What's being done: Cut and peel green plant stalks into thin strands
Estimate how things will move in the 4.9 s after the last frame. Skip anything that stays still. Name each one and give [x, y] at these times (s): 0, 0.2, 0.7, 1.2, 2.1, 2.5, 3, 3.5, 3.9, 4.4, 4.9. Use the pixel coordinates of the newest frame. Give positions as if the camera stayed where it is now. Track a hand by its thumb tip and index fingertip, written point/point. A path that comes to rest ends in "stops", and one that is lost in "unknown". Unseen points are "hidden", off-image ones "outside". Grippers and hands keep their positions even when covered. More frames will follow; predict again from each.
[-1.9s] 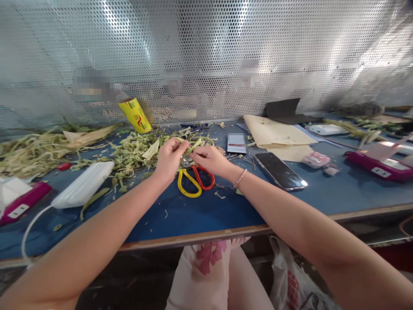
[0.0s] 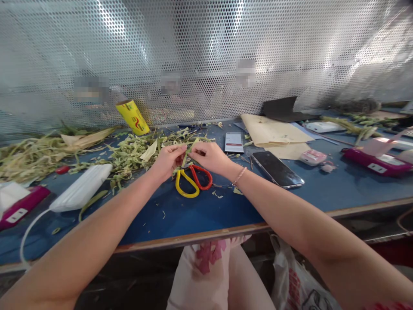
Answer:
thin green plant stalk: [186, 157] [185, 155] [183, 153] [183, 154] [186, 150] [188, 147] stops
left hand: [190, 147]/[184, 154] [190, 147]/[183, 153] [185, 145]/[178, 150] [185, 146]/[178, 151] [183, 142]/[183, 143] [187, 152]/[188, 148] [187, 151]/[191, 147] [187, 149]/[187, 149] [186, 148]/[186, 146] [190, 150]/[180, 143] [185, 149]/[189, 146]
right hand: [191, 154]/[198, 159] [189, 155]/[200, 161] [186, 156]/[198, 161] [185, 157]/[198, 162] [189, 151]/[191, 158] [192, 147]/[193, 155] [191, 154]/[191, 159] [190, 152]/[192, 158] [187, 153]/[192, 159] [187, 149]/[194, 157] [191, 154]/[190, 145]

